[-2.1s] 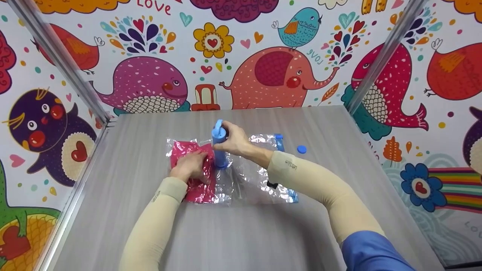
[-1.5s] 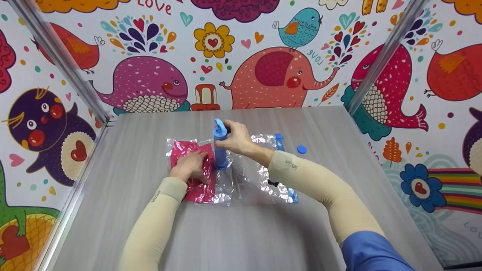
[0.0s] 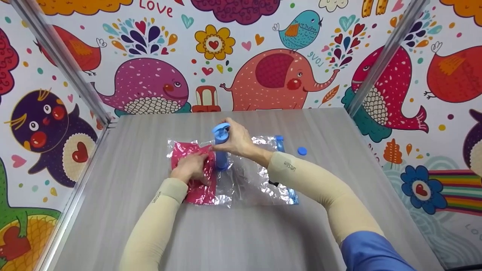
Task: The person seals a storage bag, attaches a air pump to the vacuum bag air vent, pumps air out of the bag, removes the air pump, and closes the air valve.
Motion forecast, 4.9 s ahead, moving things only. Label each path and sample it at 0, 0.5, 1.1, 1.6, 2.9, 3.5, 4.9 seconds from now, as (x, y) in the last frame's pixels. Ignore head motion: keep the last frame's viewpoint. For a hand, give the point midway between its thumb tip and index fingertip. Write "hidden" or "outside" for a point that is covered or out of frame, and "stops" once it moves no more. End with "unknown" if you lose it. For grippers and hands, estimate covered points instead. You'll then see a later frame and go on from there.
blue hand air pump: (221, 148) (221, 148) (221, 146) (222, 139) (277, 113) (308, 115) (333, 128)
right hand: (215, 140) (216, 138) (219, 138) (220, 131) (278, 104) (312, 105) (338, 120)

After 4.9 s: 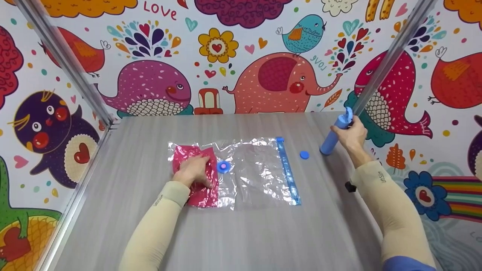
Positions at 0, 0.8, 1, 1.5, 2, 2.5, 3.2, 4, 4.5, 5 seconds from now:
right hand: (340, 124) (335, 134) (334, 134) (334, 137) (333, 149) (325, 157) (310, 159) (303, 155) stops

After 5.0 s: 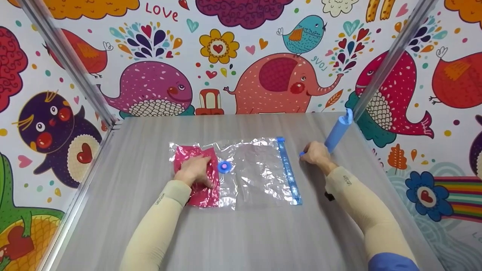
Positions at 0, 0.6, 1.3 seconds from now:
small round blue valve cap: (302, 154) (300, 152) (292, 149)
right hand: (302, 158) (300, 157) (291, 154)

